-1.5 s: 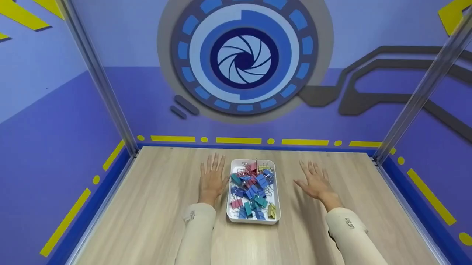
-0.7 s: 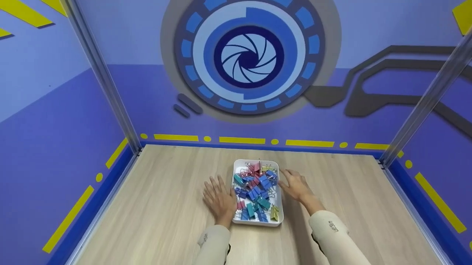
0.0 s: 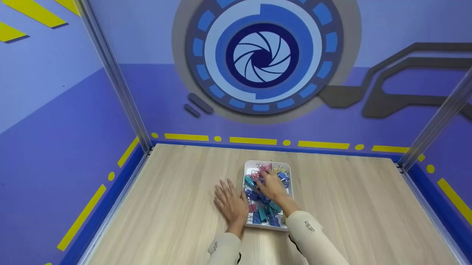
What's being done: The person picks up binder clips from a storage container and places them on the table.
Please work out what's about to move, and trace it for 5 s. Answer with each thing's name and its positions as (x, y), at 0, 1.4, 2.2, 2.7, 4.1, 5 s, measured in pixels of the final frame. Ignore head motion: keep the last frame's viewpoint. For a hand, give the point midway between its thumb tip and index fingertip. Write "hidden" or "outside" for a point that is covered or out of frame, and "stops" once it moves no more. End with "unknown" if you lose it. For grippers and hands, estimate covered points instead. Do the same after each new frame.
pair of blue binder clips: hidden (257, 175) (288, 164) (313, 163) (339, 202) (340, 203)
right hand: (260, 178) (256, 178) (287, 167) (316, 166) (342, 202) (316, 177)

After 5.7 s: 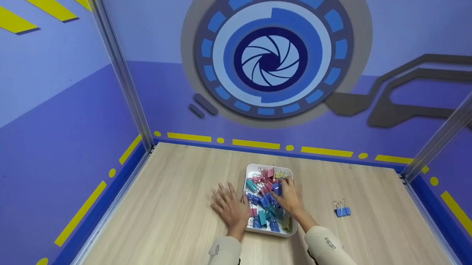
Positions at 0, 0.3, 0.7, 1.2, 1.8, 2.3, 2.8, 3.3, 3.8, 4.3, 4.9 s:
pair of blue binder clips: (277, 188) (276, 188) (276, 187) (276, 188) (278, 183) (291, 174) (340, 184) (360, 212) (352, 212) (354, 213) (356, 214)
right hand: (278, 188) (277, 189) (278, 189) (277, 189) (279, 183) (292, 175) (340, 185) (364, 211) (358, 212) (347, 201) (291, 193)

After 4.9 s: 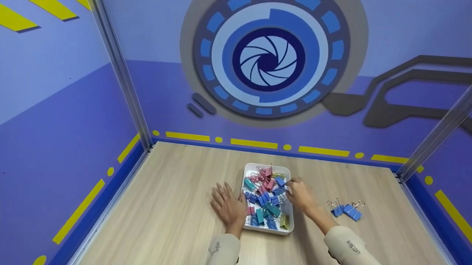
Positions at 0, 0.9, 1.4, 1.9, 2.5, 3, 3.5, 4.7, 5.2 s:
teal binder clips: (274, 210) (271, 208) (273, 208) (276, 206) (280, 201) (279, 198) (272, 201) (307, 179) (355, 215)
right hand: (289, 191) (275, 211) (276, 209) (276, 205) (281, 198) (279, 197) (276, 201) (313, 181) (357, 215)

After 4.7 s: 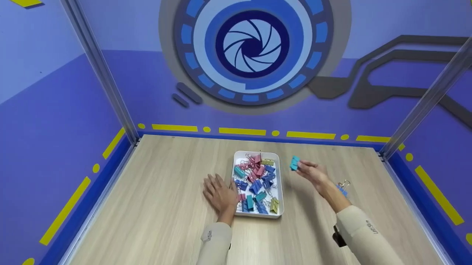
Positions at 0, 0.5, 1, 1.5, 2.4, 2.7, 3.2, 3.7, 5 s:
teal binder clips: (295, 163) (341, 195) (332, 205) (330, 200) (333, 204) stops
blue binder clips: (266, 181) (266, 181) (266, 181) (266, 181) (266, 181) (266, 181) (267, 181) (268, 180) (319, 202)
right hand: (301, 165) (343, 195) (339, 207) (338, 204) unknown

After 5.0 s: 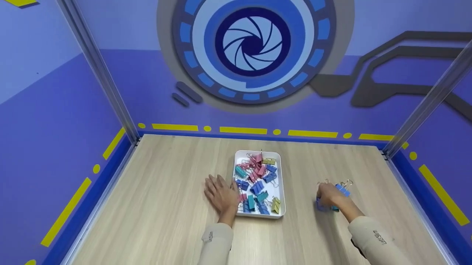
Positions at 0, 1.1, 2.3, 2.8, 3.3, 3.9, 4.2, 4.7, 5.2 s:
blue binder clips: (269, 177) (269, 177) (269, 180) (268, 184) (283, 178) (300, 170) (310, 183) (315, 188) (316, 189)
right hand: (325, 202) (323, 199) (272, 188) (270, 191) unknown

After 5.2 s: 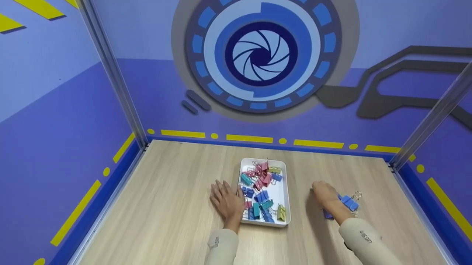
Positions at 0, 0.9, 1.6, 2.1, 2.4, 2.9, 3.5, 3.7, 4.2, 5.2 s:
yellow binder clips: (281, 213) hidden (276, 212) (275, 201) (279, 192) (289, 184) (306, 184) (312, 187) (311, 202) hidden
right hand: (317, 197) (278, 213) (278, 215) (278, 203) (281, 196) (292, 186) (310, 187) (316, 192) (319, 204) (295, 198)

